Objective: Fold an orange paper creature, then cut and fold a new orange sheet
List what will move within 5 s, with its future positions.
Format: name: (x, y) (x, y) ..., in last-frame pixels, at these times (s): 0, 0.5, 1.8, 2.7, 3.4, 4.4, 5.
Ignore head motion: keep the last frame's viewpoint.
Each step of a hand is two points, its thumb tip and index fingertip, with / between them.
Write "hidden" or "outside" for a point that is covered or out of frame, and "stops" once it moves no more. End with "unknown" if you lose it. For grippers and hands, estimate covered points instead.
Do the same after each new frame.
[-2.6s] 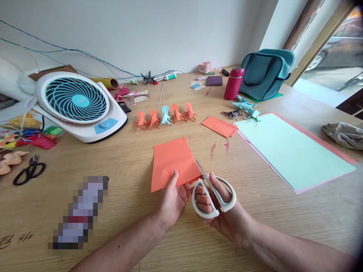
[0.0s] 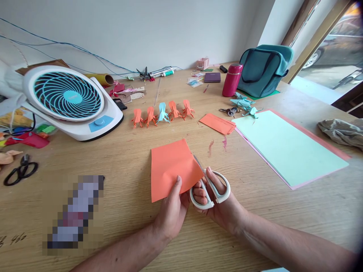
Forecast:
white-handled scissors: (206, 181) (205, 181) (219, 152) (227, 152) stops
orange paper sheet: (173, 168) (173, 171) (173, 163) (186, 166) (194, 168) (184, 162) (184, 163)
orange paper sheet with rough edge: hidden hidden hidden hidden hidden (225, 142) (261, 139)
left hand: (182, 175)/(192, 174) (184, 177)/(192, 175) (179, 170)/(181, 163) (184, 171)/(187, 162) (175, 159)/(175, 157) (170, 156)/(171, 155) (167, 156)/(169, 155)
right hand: (209, 166)/(202, 187) (210, 166)/(202, 187) (221, 158)/(228, 158) (204, 167)/(214, 172) (215, 168)/(218, 176) (246, 140)/(243, 143) (280, 131)/(279, 127)

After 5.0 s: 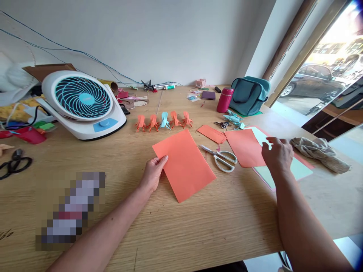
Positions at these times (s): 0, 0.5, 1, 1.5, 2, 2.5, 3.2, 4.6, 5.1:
orange paper sheet: (184, 164) (173, 156) (172, 169) (170, 174) (171, 177) (179, 179) stops
left hand: (170, 156)/(170, 157) (160, 155)/(159, 153) (160, 167)/(158, 166) (153, 169)/(143, 158) (183, 199)/(190, 190) (183, 183)/(172, 191) (176, 172)/(170, 175) (176, 168)/(173, 169) (177, 168)/(177, 164)
right hand: (262, 143)/(261, 139) (200, 176)/(192, 163) (194, 181)/(186, 178) (194, 184)/(185, 180) (199, 190)/(190, 187) (201, 183)/(202, 188) (199, 177)/(204, 183) (200, 181)/(195, 178) (199, 181)/(195, 179)

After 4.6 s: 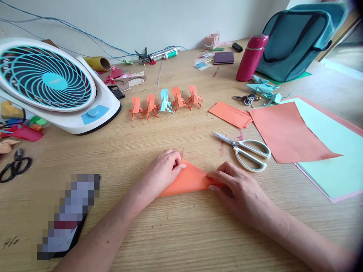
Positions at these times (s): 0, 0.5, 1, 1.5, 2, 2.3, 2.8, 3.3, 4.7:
orange paper sheet: (186, 180) (186, 180) (187, 192) (187, 193) (188, 190) stops
left hand: (182, 165)/(178, 168) (183, 166)/(184, 161) (180, 176)/(181, 173) (180, 178)/(181, 182) (190, 206)/(188, 181) (188, 203)/(187, 183) (189, 203)/(188, 182) (189, 201)/(190, 180) (194, 205)/(187, 176)
right hand: (215, 186)/(208, 181) (214, 185)/(209, 182) (218, 195)/(212, 192) (218, 196)/(209, 195) (217, 195)/(211, 195) (216, 195)/(204, 185) (215, 195)/(201, 183) (216, 194)/(199, 185) (213, 194)/(201, 189)

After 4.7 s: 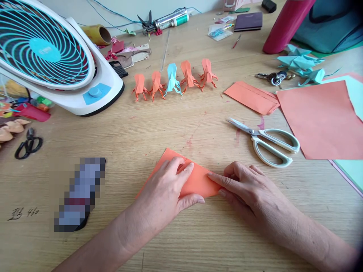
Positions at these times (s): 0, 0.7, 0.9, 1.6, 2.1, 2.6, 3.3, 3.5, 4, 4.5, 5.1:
orange paper sheet: (194, 181) (203, 185) (203, 185) (194, 189) (186, 194) (205, 212) (196, 214) (200, 208) (204, 208) stops
left hand: (202, 197)/(195, 166) (202, 179)/(192, 175) (200, 176)/(196, 169) (196, 172)/(196, 169) (190, 170)/(188, 176) (195, 185)/(193, 193) (207, 179)/(200, 189) (201, 177)/(197, 185) (201, 180)/(195, 192) (204, 179)/(195, 193) (204, 180)/(197, 195)
right hand: (224, 188)/(211, 181) (231, 186)/(235, 188) (230, 184)/(236, 189) (230, 184)/(237, 190) (235, 177)/(234, 162) (246, 186)/(233, 173) (231, 187)/(225, 181) (237, 175)/(230, 175) (243, 177)/(229, 171) (247, 176)/(232, 172) (248, 174)/(232, 173)

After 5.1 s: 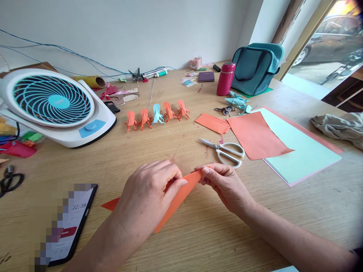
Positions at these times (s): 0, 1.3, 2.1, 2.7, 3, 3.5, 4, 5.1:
orange paper sheet: (181, 196) (177, 196) (176, 193) (173, 196) (176, 204) (164, 197) (160, 195) (169, 198)
left hand: (179, 177)/(175, 188) (180, 177)/(177, 185) (180, 175)/(177, 183) (180, 177)/(175, 183) (187, 185)/(177, 194) (157, 181)/(150, 186) (157, 177)/(155, 184) (171, 176)/(171, 173)
right hand: (202, 169)/(196, 171) (202, 169)/(197, 173) (202, 169)/(197, 173) (202, 171)/(197, 174) (192, 187)/(191, 191) (198, 180)/(201, 187) (193, 187)/(199, 194) (199, 190)/(187, 191)

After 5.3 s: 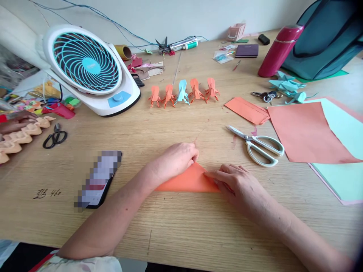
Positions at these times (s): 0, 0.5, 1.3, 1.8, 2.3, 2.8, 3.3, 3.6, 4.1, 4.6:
orange paper sheet: (186, 180) (177, 165) (175, 167) (179, 167) (180, 166) (177, 170) (176, 170) stops
left hand: (192, 160)/(192, 166) (204, 198)/(202, 175) (211, 199)/(205, 177) (210, 206)/(205, 177) (214, 201)/(204, 178) (219, 182)/(206, 178) (218, 183)/(207, 176) (218, 183)/(206, 177) (207, 180)/(206, 174) (198, 186)/(200, 179)
right hand: (219, 180)/(207, 179) (219, 179)/(207, 179) (223, 181)/(213, 179) (250, 195)/(232, 189) (241, 205)/(230, 199) (244, 209)/(232, 206) (242, 209)/(234, 211) (241, 209)/(234, 209) (209, 171)/(197, 162) (204, 176)/(191, 172)

